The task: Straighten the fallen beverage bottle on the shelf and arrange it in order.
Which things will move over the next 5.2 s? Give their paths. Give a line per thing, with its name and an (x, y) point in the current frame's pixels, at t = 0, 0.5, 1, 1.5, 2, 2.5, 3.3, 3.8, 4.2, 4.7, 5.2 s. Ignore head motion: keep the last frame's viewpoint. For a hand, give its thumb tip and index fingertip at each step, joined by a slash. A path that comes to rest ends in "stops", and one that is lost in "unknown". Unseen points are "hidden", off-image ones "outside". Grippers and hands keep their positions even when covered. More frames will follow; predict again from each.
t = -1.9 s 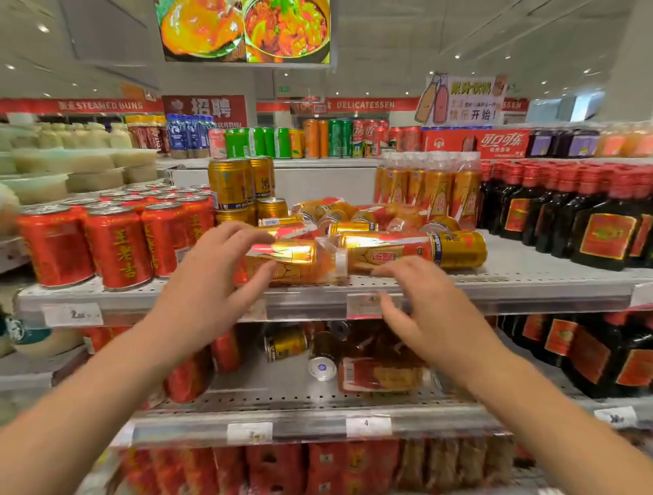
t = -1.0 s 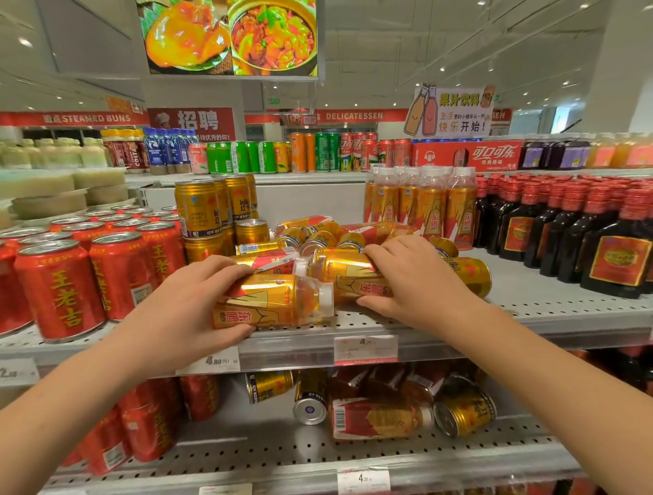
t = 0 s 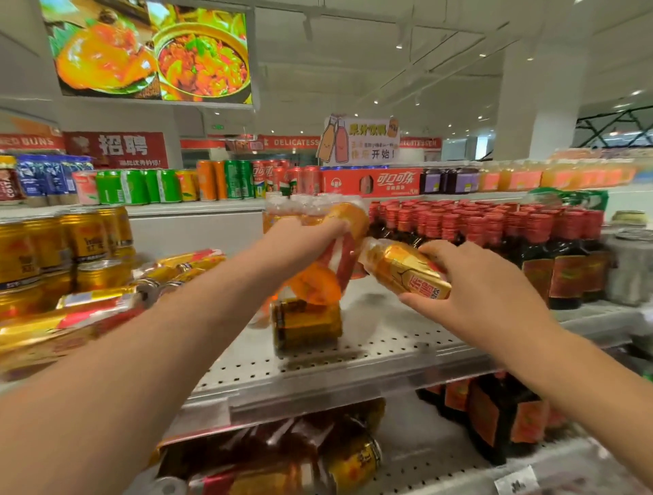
amber energy drink bottle: (324, 260) (345, 270) (347, 290) (349, 281) stops
amber energy drink bottle: (405, 268) (389, 294) (392, 284) (428, 298) stops
amber energy drink bottle: (61, 332) (61, 332) (61, 332) (61, 332) (61, 332) (64, 336) (19, 327) outside outside (148, 293) (237, 286)
gold Red Bull can: (191, 307) (191, 307) (191, 307) (191, 307) (191, 307) (191, 307) (191, 311) (100, 325) (89, 331) (38, 341) (38, 341)
left hand: (349, 219)/(332, 241) (373, 241)/(349, 252) (374, 268)/(351, 275) (337, 243)/(322, 248) (71, 326)/(77, 305) (15, 372)/(22, 310) outside outside outside (114, 336)/(114, 277) (236, 320)/(210, 274)
right hand: (396, 295)/(417, 251) (386, 306)/(399, 273) (398, 288)/(410, 264) (352, 276)/(344, 263) (175, 319)/(184, 293) (70, 343)/(93, 308) (165, 328)/(177, 286) (44, 348)/(59, 300) (7, 360)/(37, 311) (256, 340)/(267, 284) (306, 340)/(296, 284)

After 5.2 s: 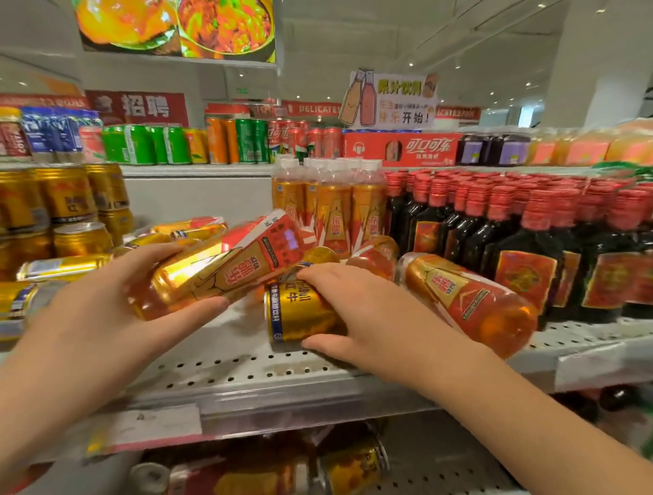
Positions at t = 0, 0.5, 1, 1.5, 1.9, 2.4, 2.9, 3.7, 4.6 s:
amber energy drink bottle: (225, 263) (265, 298) (335, 318) (329, 323) stops
gold Red Bull can: (304, 309) (365, 213) (337, 232) (189, 260) (93, 312) (33, 327) (50, 310) (57, 303) (57, 303)
gold Red Bull can: (26, 308) (26, 308) (26, 308) (52, 309) (56, 309) (5, 312) (6, 311) outside outside
gold Red Bull can: (318, 257) (318, 257) (318, 257) (318, 257) (318, 257) (318, 257) (318, 257) (318, 257) (316, 233)
left hand: (211, 309)/(187, 247) (259, 349)/(248, 274) (322, 357)/(307, 284) (34, 303)/(29, 282) outside outside outside (271, 282)/(267, 245) (279, 286)/(275, 241)
right hand: (300, 338)/(293, 265) (354, 251)/(366, 179) (321, 261)/(331, 198) (157, 299)/(168, 228) (38, 349)/(60, 278) outside/(0, 283) (5, 314)/(38, 274) (312, 256)/(319, 222) (298, 236)/(317, 192)

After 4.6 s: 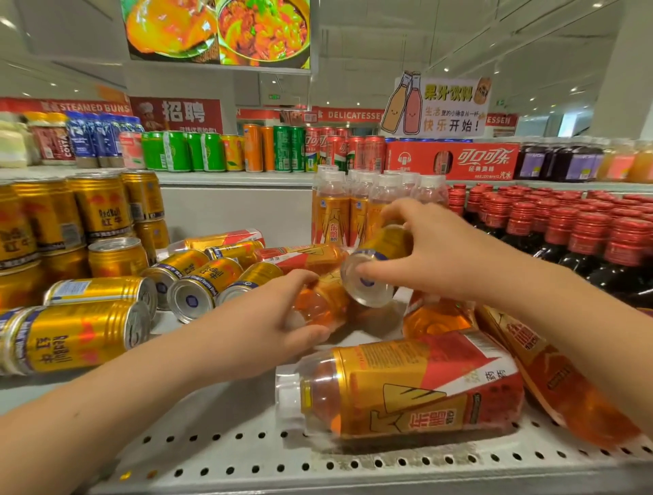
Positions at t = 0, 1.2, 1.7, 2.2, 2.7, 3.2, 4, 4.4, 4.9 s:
gold Red Bull can: (375, 265) (97, 318) outside outside outside outside outside stops
gold Red Bull can: (250, 284) (250, 284) (250, 284) (250, 284) (250, 284) (249, 300) (263, 305) (111, 373) (60, 381)
amber energy drink bottle: (321, 301) hidden (360, 303) stops
left hand: (330, 328)/(324, 270) outside/(0, 298) outside outside outside (239, 311)/(252, 265) (263, 335)/(276, 276) (72, 439)/(120, 339) outside/(76, 336)
right hand: (358, 271)/(375, 214) (13, 347)/(102, 251) outside outside outside (267, 260)/(274, 236) (283, 253)/(279, 227) (249, 274)/(243, 247) (206, 304)/(215, 262)

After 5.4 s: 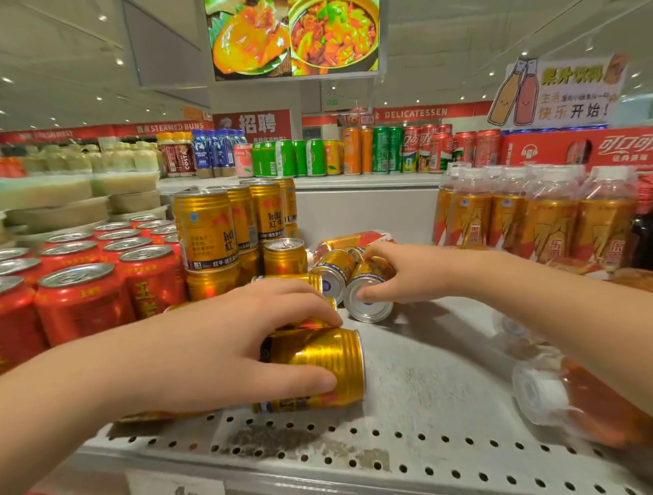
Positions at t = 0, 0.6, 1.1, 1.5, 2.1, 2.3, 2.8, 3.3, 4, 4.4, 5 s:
gold Red Bull can: (369, 289) (370, 320) stops
gold Red Bull can: (380, 257) (380, 257) (380, 257) (380, 257) (380, 257) (380, 257) (380, 257) (380, 257) (357, 254) (374, 262) (374, 266)
amber energy drink bottle: (352, 243) (352, 243) (352, 243) (357, 242) (371, 229) (394, 210) (489, 264) (465, 295) stops
amber energy drink bottle: (442, 271) (442, 271) (442, 271) (436, 267) (442, 264) (425, 268) stops
left hand: (323, 376)/(345, 315) (328, 374)/(350, 315) (359, 242)/(350, 231) (349, 242)/(334, 230) (366, 238)/(360, 212) (397, 218)/(386, 192) (503, 266)/(471, 250) (412, 228)/(408, 233) (345, 243)/(330, 249) (333, 241)/(322, 249) (336, 245)/(333, 250)
right hand: (355, 293)/(362, 259) (351, 330)/(352, 278) (444, 257)/(434, 234) (426, 280)/(406, 241) (441, 274)/(424, 238) (487, 229)/(461, 205) (490, 203)/(499, 223) (439, 241)/(431, 229) (350, 271)/(341, 241) (371, 268)/(359, 236) (359, 262)/(358, 254)

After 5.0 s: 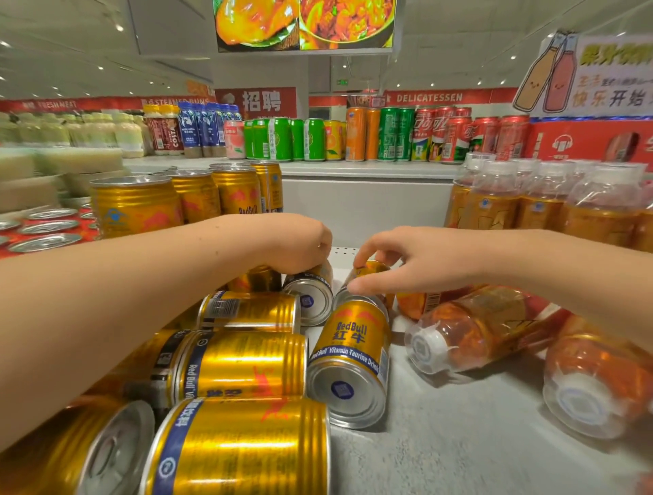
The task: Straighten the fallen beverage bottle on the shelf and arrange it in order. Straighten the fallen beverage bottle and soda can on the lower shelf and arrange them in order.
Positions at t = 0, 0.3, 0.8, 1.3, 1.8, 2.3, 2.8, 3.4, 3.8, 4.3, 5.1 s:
gold Red Bull can: (308, 292) (310, 294) (316, 298) (323, 293) (323, 293) (323, 293) hidden hidden hidden hidden hidden
gold Red Bull can: (367, 282) (371, 286) (380, 289) (376, 294) stops
left hand: (325, 249)/(321, 253) (341, 270)/(338, 256) (337, 282)/(336, 271) (374, 328)/(361, 330) outside outside outside outside outside outside outside
right hand: (346, 281)/(349, 265) (360, 278)/(364, 269) (389, 294)/(374, 277) (439, 338)/(414, 327) unknown

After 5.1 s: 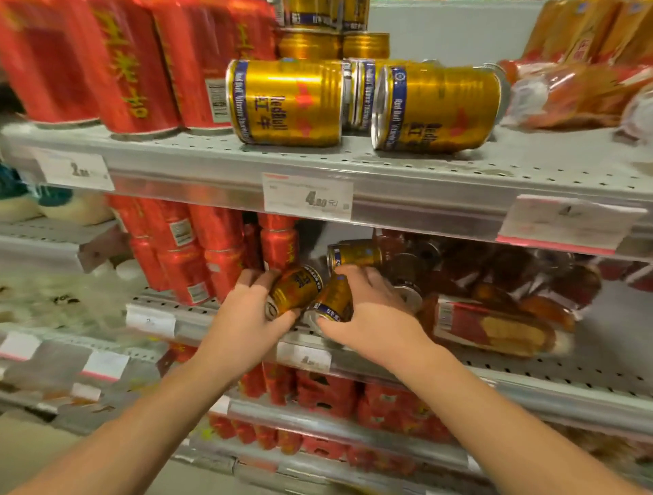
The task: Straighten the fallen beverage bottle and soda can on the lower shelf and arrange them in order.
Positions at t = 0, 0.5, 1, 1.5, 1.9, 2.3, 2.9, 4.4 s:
gold Red Bull can: (332, 301) (323, 301) (354, 300) stops
amber energy drink bottle: (497, 328) (497, 328) (497, 328) (498, 329) (503, 329) (547, 335) (652, 314) outside
amber energy drink bottle: (561, 294) (561, 294) (561, 294) (555, 297) (550, 300) (638, 305) outside outside
amber energy drink bottle: (505, 280) (505, 280) (505, 280) (505, 280) (505, 280) (505, 280) (505, 280) (536, 305)
left hand: (297, 311)/(286, 271) (294, 310)/(277, 270) (383, 304)/(370, 263) (469, 347)/(466, 285) (475, 342)/(466, 284) (544, 359)/(495, 304) outside/(604, 313) (479, 289)/(458, 257)
right hand: (316, 317)/(335, 266) (309, 306)/(332, 267) (415, 306)/(418, 279) (601, 339)/(579, 286) (580, 320)/(552, 269) (641, 336)/(643, 283) outside (534, 303)/(556, 280)

